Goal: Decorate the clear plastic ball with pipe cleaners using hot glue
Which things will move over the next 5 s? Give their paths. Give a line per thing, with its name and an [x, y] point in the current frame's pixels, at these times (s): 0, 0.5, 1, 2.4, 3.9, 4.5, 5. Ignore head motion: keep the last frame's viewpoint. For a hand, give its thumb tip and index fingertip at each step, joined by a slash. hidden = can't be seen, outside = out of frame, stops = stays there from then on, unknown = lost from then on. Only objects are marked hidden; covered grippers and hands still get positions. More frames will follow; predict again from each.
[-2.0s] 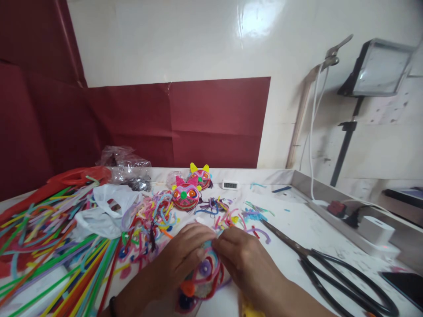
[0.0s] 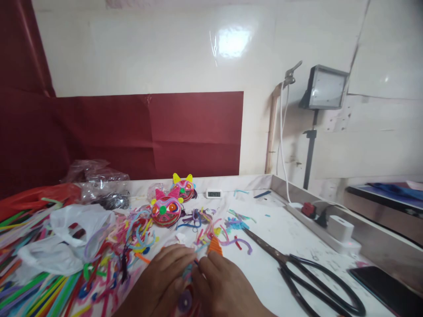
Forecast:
left hand: [184, 285]/[200, 257] [182, 283]/[195, 255] [182, 287]/[196, 259] [180, 281]/[196, 258] [192, 279]/[206, 262] [189, 279]/[198, 244] [182, 277]/[187, 240]
right hand: [190, 272]/[194, 283] [186, 278]/[194, 283] [187, 277]/[194, 284] [187, 281]/[192, 280] [209, 291]/[201, 294] [208, 290]/[203, 300] [207, 292]/[198, 298]

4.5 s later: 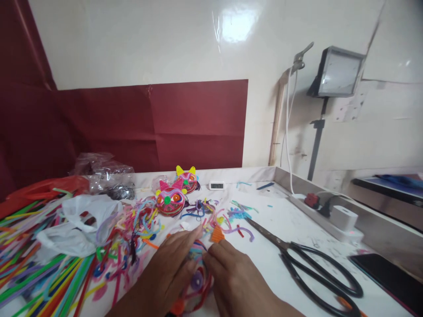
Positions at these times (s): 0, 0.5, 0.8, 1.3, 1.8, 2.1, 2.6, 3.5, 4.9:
clear plastic ball decorated with pipe cleaners: [194, 276] [189, 276] [186, 277] [184, 276] [186, 278] [185, 279] [183, 282] [185, 276] [194, 270]
left hand: [194, 261]/[202, 230] [187, 259]/[190, 227] [181, 243]/[185, 216] [181, 244]/[193, 238] [183, 246]/[193, 242] [183, 247]/[193, 242] [178, 252]/[192, 240] [179, 246]/[190, 235] [177, 259]/[186, 234]
right hand: [211, 271]/[206, 280] [211, 273]/[202, 278] [210, 274]/[200, 275] [210, 276]/[200, 276] [214, 274]/[200, 274] [214, 271]/[208, 281] [211, 259]/[220, 273] [204, 265]/[201, 242] [216, 263]/[208, 245]

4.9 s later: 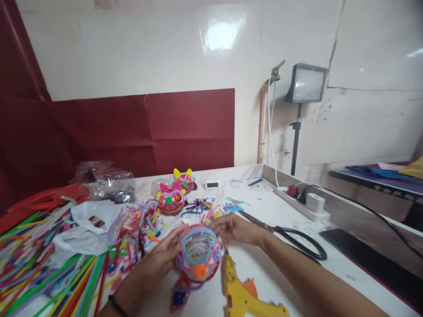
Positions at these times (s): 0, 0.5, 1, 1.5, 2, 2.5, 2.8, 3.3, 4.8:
clear plastic ball decorated with pipe cleaners: [198, 254] [207, 243] [217, 233] [215, 235] [216, 234] [217, 235] [217, 235] [217, 240] [214, 240]
left hand: [184, 244]/[190, 226] [192, 233]/[195, 221] [203, 221]/[206, 216] [199, 221]/[204, 219] [198, 223]/[204, 219] [199, 223]/[203, 219] [201, 224]/[205, 223] [200, 226]/[206, 220] [197, 226]/[204, 218]
right hand: [216, 245]/[209, 234] [222, 232]/[217, 225] [237, 230]/[228, 218] [230, 222]/[227, 220] [232, 219]/[227, 218] [233, 219]/[228, 219] [232, 218]/[229, 218] [236, 232]/[230, 220] [235, 233]/[228, 219]

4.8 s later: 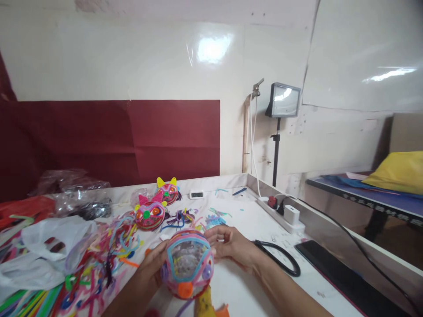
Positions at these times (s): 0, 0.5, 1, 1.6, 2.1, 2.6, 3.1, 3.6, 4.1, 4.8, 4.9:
clear plastic ball decorated with pipe cleaners: [188, 264] [187, 263] [189, 265] [188, 263] [191, 258] [195, 256] [195, 257] [193, 259] [191, 262] [182, 254] [179, 252]
right hand: [210, 255]/[205, 237] [210, 259]/[204, 237] [209, 256]/[205, 239] [210, 256]/[208, 239] [210, 234]/[207, 235] [213, 234]/[209, 235] [213, 234]/[208, 235] [212, 234]/[208, 234] [210, 234]/[207, 233] [202, 229]/[200, 227] [199, 227]/[197, 225]

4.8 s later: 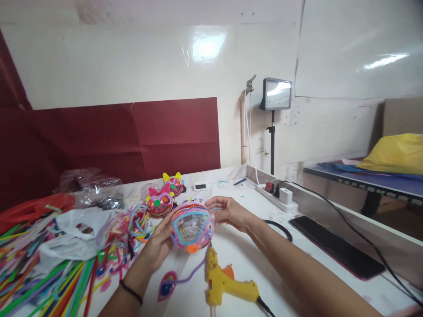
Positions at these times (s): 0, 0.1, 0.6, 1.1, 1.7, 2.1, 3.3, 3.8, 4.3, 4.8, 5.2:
clear plastic ball decorated with pipe cleaners: [192, 227] [189, 226] [188, 236] [188, 237] [186, 238] [186, 239] [186, 240] stops
left hand: [174, 223]/[178, 208] [172, 223]/[176, 207] [172, 232]/[178, 218] [173, 231]/[178, 215] [178, 221]/[181, 218] [185, 224]/[180, 220] [188, 229]/[184, 221] [186, 232]/[182, 219] [184, 235]/[181, 220] stops
right hand: [207, 208]/[205, 207] [204, 207]/[202, 205] [201, 218]/[199, 217] [200, 224]/[199, 224] [199, 223]/[198, 224] [198, 223]/[197, 224] [192, 225]/[190, 226] [191, 224]/[193, 227] [191, 239]/[193, 227] [192, 241]/[193, 228] [193, 243]/[193, 230]

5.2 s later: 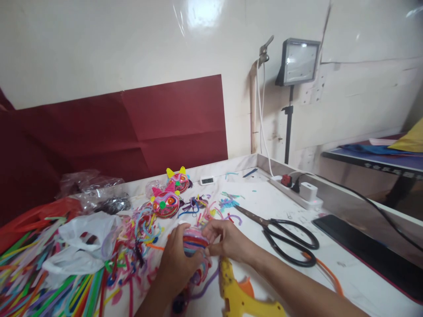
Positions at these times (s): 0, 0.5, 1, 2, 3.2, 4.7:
left hand: [196, 249]/[191, 227] [199, 250]/[196, 227] [199, 247]/[202, 225] [200, 247]/[202, 233] [200, 249]/[198, 232] [194, 249]/[193, 230]
right hand: [204, 256]/[204, 240] [207, 258]/[206, 241] [207, 256]/[208, 240] [206, 257]/[206, 240] [205, 257]/[207, 245] [240, 285]/[228, 272]

